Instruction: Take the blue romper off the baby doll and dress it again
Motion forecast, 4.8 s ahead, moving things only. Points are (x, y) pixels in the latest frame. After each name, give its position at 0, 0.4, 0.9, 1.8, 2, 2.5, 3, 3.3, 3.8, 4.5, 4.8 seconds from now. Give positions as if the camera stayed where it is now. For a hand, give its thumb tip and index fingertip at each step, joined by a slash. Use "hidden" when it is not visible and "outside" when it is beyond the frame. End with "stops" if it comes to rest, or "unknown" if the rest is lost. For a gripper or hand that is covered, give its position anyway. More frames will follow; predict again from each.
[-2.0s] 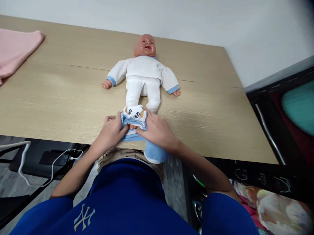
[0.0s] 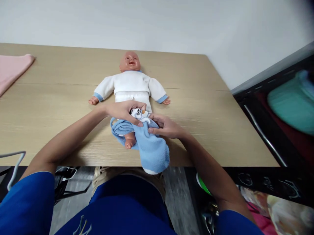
blue romper with elephant bib: (141, 136) (142, 133) (145, 135) (140, 128) (143, 126) (144, 132) (143, 135) (142, 133) (141, 125) (138, 123) (136, 119)
left hand: (143, 126)/(139, 117) (143, 129)/(139, 125) (141, 144)/(134, 136) (144, 129)/(142, 128) (148, 126)/(144, 128) (146, 129)/(144, 124) (138, 136)/(139, 123) (139, 136)/(143, 120) (143, 129)/(138, 123) (131, 127)/(125, 119) (121, 114)/(120, 109)
right hand: (146, 131)/(146, 126) (151, 126)/(145, 120) (156, 129)/(152, 130) (156, 136)/(148, 136) (162, 143)/(154, 136) (150, 133)/(150, 125) (151, 140)/(152, 133) (150, 138)/(152, 129) (155, 128)/(154, 124) (151, 113)/(153, 113) (149, 107)/(152, 109)

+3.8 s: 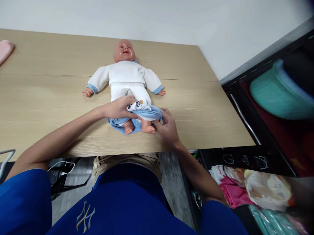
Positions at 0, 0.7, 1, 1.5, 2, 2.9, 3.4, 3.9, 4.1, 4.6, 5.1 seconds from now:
blue romper with elephant bib: (137, 115) (135, 113) (133, 109) (130, 102) (132, 102) (132, 101) (131, 98) stops
left hand: (140, 118)/(135, 113) (129, 117)/(122, 110) (118, 105)/(116, 100) (115, 87)/(111, 88) (114, 88)/(111, 91) (115, 89)/(112, 91) (114, 81)/(110, 84) (114, 115)/(107, 108) (120, 124)/(109, 110) (122, 129)/(111, 113) (123, 128)/(113, 119)
right hand: (152, 117)/(150, 113) (148, 102)/(149, 103) (145, 96)/(148, 99) (139, 86)/(143, 91) (144, 87)/(144, 92) (147, 86)/(148, 92) (147, 85)/(150, 84) (123, 126)/(121, 115) (121, 130)/(120, 112) (122, 126)/(122, 115) (123, 126)/(124, 117)

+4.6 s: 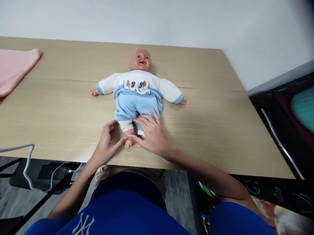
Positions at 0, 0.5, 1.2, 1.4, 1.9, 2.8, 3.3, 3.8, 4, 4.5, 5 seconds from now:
baby doll in white top: (138, 93) (138, 93) (138, 93) (138, 93) (138, 93) (138, 93) (138, 93) (136, 96) (136, 97) (129, 92) (131, 92)
blue romper with elephant bib: (138, 104) (137, 105) (138, 105) (138, 105) (138, 105) (138, 109) (138, 110) (137, 109) (136, 108) (132, 108) (133, 107)
left hand: (127, 138)/(118, 121) (128, 137)/(119, 126) (127, 137)/(118, 124) (126, 137)/(118, 122) (127, 139)/(119, 123) (127, 141)/(119, 131) (117, 90)/(115, 91) (114, 85)/(114, 88) (112, 90)/(112, 92) (109, 81)/(109, 86) (115, 75)/(112, 78)
right hand: (127, 135)/(129, 123) (128, 135)/(131, 126) (130, 134)/(132, 125) (136, 129)/(132, 126) (137, 127)/(135, 128) (141, 137)/(137, 130) (122, 83)/(118, 80) unknown

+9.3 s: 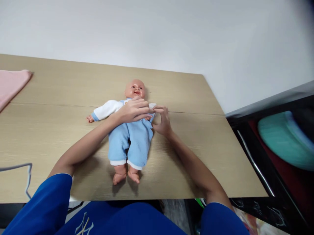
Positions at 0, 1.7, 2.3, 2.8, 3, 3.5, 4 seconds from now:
left hand: (151, 117)/(151, 115) (140, 105)/(141, 103) (141, 106)/(141, 103) (142, 104)/(142, 103) (146, 104)/(144, 102) (121, 111)/(119, 110) (112, 116)/(110, 118)
right hand: (149, 120)/(152, 112) (149, 105)/(145, 104) (150, 125)/(155, 113) (173, 118)/(173, 113) (174, 114)/(175, 112) (158, 122)/(157, 118) (149, 116)/(151, 119)

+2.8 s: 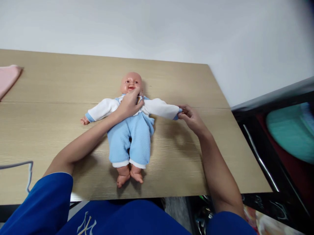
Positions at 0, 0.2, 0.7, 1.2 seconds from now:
left hand: (141, 100)/(142, 99) (145, 100)/(144, 98) (119, 108)/(117, 107) (110, 113)/(107, 116)
right hand: (175, 114)/(175, 109) (175, 109)/(177, 107) (159, 119)/(158, 115) (150, 113)/(152, 115)

